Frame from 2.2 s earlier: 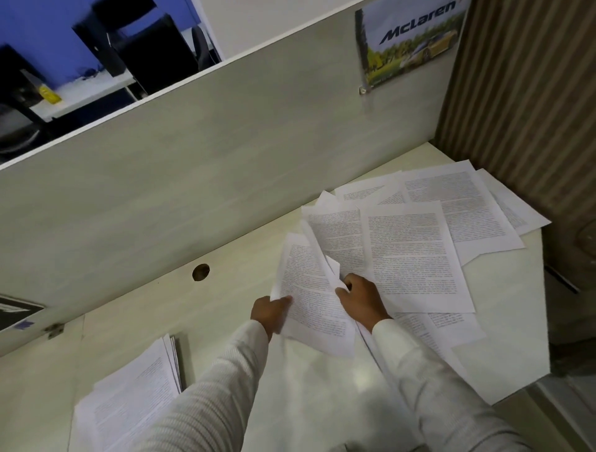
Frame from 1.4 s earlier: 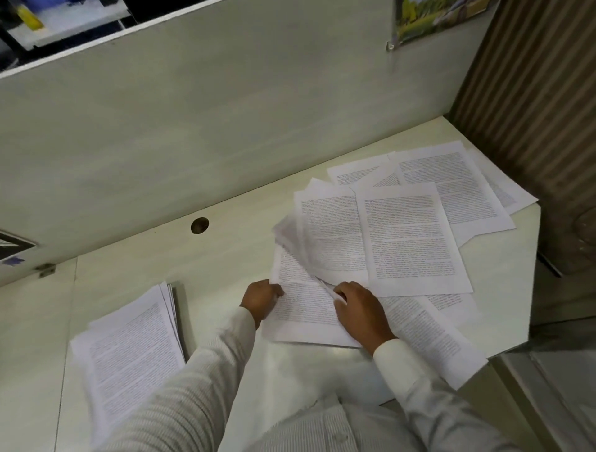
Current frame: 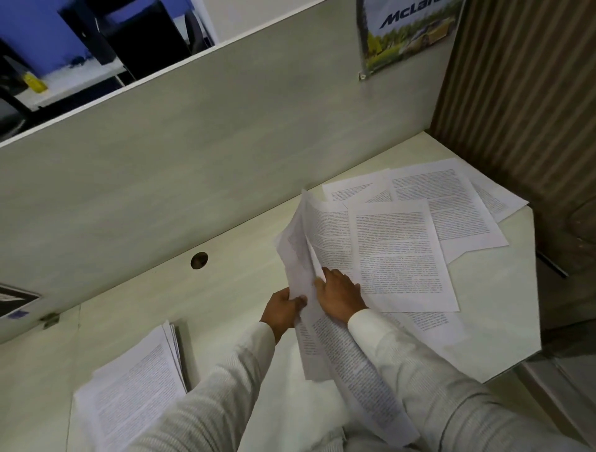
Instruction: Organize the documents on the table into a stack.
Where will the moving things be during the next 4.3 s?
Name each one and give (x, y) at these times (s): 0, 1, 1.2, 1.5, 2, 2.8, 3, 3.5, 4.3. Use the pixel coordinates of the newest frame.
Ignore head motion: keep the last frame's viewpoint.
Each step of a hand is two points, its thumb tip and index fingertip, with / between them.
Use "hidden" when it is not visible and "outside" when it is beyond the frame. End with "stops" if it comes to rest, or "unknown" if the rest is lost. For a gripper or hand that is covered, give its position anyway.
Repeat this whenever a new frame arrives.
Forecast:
bunch of printed sheets: (312, 289) (294, 289) (265, 283) (225, 284) (196, 308) (213, 344) (208, 331) (183, 322) (232, 383)
printed paper sheet: (361, 373) (359, 380) (331, 361) (298, 361) (303, 325) (259, 276) (280, 257) (214, 217) (221, 328)
left hand: (303, 298)/(307, 295) (274, 313)/(269, 311) (242, 313)/(238, 310) (199, 317)/(197, 313) (171, 341)/(171, 337) (178, 358)/(184, 353) (173, 360)/(178, 355) (156, 352)/(157, 348) (160, 353)/(193, 349)
right hand: (317, 276)/(321, 270) (359, 303)/(369, 289) (360, 301)/(368, 289) (312, 304)/(324, 294) (318, 299)/(316, 299) (286, 284)/(289, 277) (304, 259)/(306, 254) (256, 213)/(247, 205) (243, 319)/(242, 300)

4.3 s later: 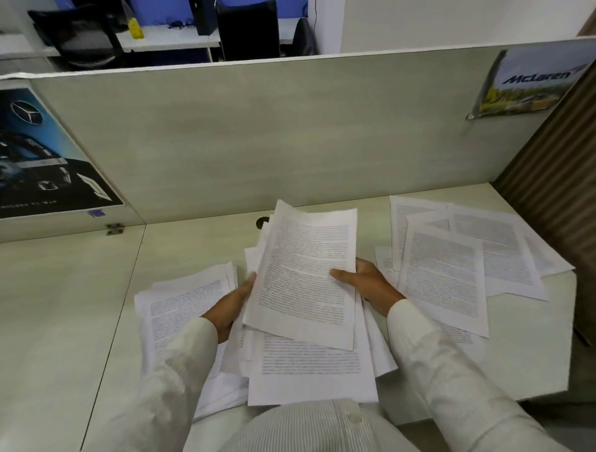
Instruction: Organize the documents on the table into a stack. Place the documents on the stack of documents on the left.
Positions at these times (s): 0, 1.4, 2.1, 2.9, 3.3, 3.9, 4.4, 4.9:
bunch of printed sheets: (307, 322) (299, 183) (289, 259) (298, 305) (287, 302) (232, 337) (204, 331) (204, 331)
left hand: (263, 272)/(275, 285) (261, 188)/(262, 179) (257, 245)/(260, 239) (255, 308)/(268, 304) (257, 333)/(260, 316) (188, 332)/(191, 323) (141, 335)/(143, 325) (235, 313)/(240, 307)
right hand: (329, 273)/(329, 258) (369, 226)/(342, 225) (337, 265)/(344, 247) (344, 309)/(332, 302) (316, 309)/(312, 300) (252, 326)/(250, 316) (247, 334)/(256, 318) (343, 340)/(345, 335)

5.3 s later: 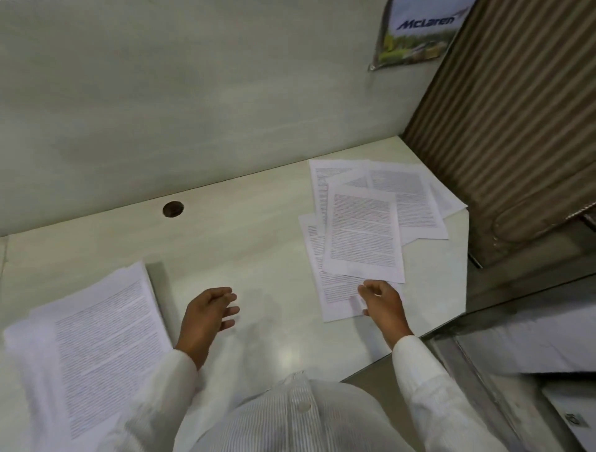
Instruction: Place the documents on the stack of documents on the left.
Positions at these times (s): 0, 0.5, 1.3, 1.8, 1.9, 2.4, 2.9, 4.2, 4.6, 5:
bunch of printed sheets: (363, 233) (362, 233) (336, 263) (333, 270) (338, 269) (319, 275) (300, 287) (303, 303) (317, 291) (316, 284)
printed paper sheet: (445, 198) (445, 198) (445, 198) (445, 198) (445, 198) (420, 199) (415, 259) (362, 258) (338, 279) hidden
printed paper sheet: (326, 179) (326, 179) (326, 179) (328, 181) (331, 183) (328, 182) (301, 185) (300, 204) (303, 206) (312, 203)
left hand: (228, 297)/(232, 292) (303, 270)/(291, 270) (314, 267)/(308, 264) (319, 260)/(314, 261) (321, 262)/(317, 262) (303, 265)/(301, 263) (288, 277)/(282, 276) (285, 275)/(285, 296) (293, 281)/(284, 292) (300, 285)/(295, 285)
right hand: (359, 286)/(362, 283) (383, 251)/(407, 246) (409, 229)/(421, 227) (383, 258)/(400, 243) (377, 268)/(390, 250) (390, 237)/(394, 227) (414, 286)/(424, 280) (390, 269)/(391, 268) (370, 279)/(378, 270) (347, 290)/(351, 283)

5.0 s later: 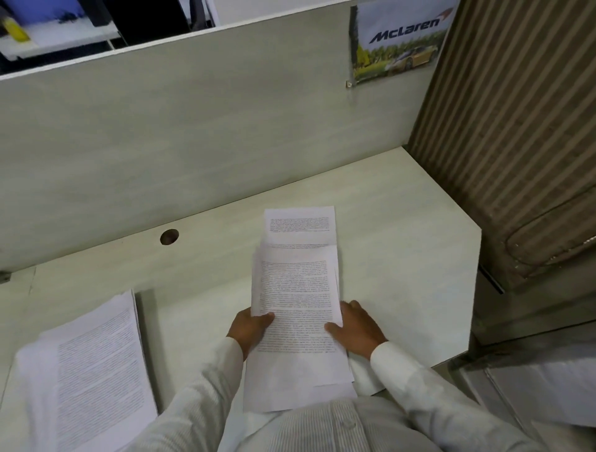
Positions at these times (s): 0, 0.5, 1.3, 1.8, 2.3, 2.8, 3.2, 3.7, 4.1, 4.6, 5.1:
bunch of printed sheets: (298, 312) (271, 301) (232, 288) (250, 300) (233, 313) (125, 219) (75, 176) (66, 165) (73, 151) (122, 205) (120, 276)
printed paper sheet: (300, 226) (299, 190) (345, 197) (278, 271) (238, 295) hidden hidden hidden hidden hidden hidden
left hand: (275, 315)/(273, 314) (242, 304)/(245, 301) (201, 299)/(200, 295) (215, 303)/(220, 297) (199, 311)/(209, 309) (85, 250)/(88, 245) outside (2, 202)/(3, 195) (37, 197)/(32, 185) (104, 238)/(99, 222) (69, 301)/(75, 288)
right hand: (325, 322)/(334, 312) (326, 253)/(330, 261) (383, 170)/(382, 166) (293, 218)/(295, 219) (239, 274)/(241, 265) (188, 241)/(207, 236) (174, 210)/(169, 213) (174, 199)/(164, 197) (196, 191)/(181, 187) (197, 205)/(189, 206) (165, 250)/(171, 254)

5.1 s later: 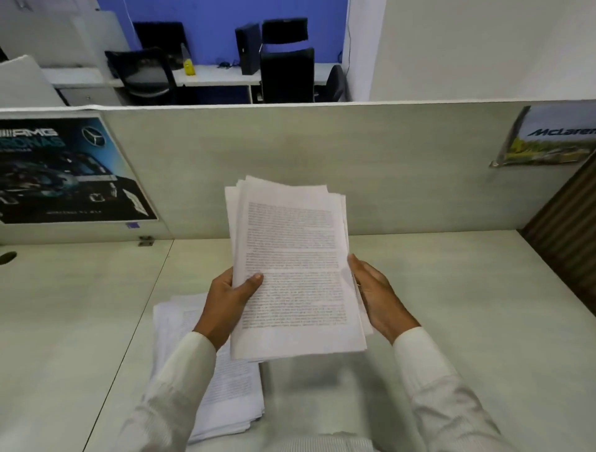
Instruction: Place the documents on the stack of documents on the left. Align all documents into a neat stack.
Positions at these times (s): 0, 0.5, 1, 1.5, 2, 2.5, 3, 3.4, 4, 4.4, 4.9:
thick stack of printed papers: (210, 368) (210, 368) (210, 368) (199, 363) (225, 352) (263, 305) (262, 322) (253, 319) (258, 328) (255, 328) (261, 330)
bunch of printed sheets: (293, 268) (257, 330) (205, 363) hidden hidden hidden hidden hidden hidden hidden hidden
left hand: (263, 275)/(263, 266) (227, 338)/(230, 328) (171, 376)/(149, 374) (181, 362)/(169, 375) (198, 369)/(203, 357) (237, 320)/(231, 311) (236, 320)/(216, 292) (234, 326)/(204, 280) (236, 333)/(205, 294) (238, 335)/(204, 300) (233, 332)/(224, 315)
right hand: (346, 258)/(335, 263) (277, 317)/(272, 312) (241, 363)/(257, 344) (224, 390)/(239, 373) (258, 367)/(264, 369) (284, 315)/(294, 296) (290, 323)/(312, 300) (281, 332)/(313, 298) (283, 334)/(315, 303) (278, 335)/(308, 304) (279, 332)/(297, 311)

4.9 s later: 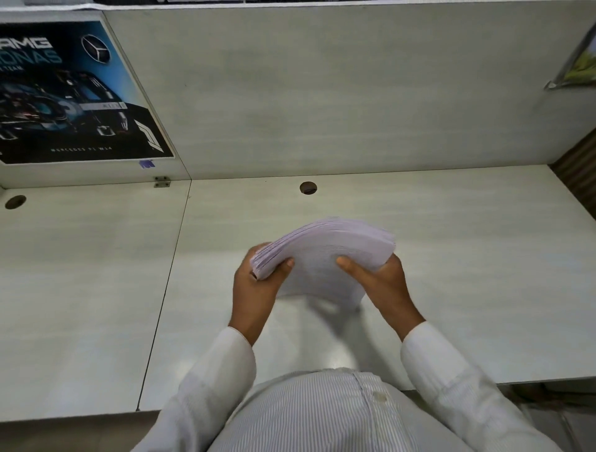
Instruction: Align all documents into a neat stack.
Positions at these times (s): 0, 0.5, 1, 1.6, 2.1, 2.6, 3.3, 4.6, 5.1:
thick stack of printed papers: (321, 259) (321, 258) (325, 257) (319, 261) (320, 260) (321, 256) (323, 256) (310, 253) (325, 259)
left hand: (291, 262)/(279, 247) (295, 248)/(274, 229) (310, 252)/(271, 224) (258, 229)/(271, 234) (251, 232)/(265, 229) (249, 223)/(262, 222) (247, 225)/(258, 222) (269, 246)/(267, 221) (319, 245)/(312, 219)
right hand: (338, 261)/(351, 242) (348, 256)/(360, 243) (344, 253)/(367, 228) (389, 227)/(364, 238) (390, 222)/(365, 237) (387, 211)/(364, 217) (379, 210)/(362, 219) (333, 253)/(355, 231) (339, 262)/(346, 242)

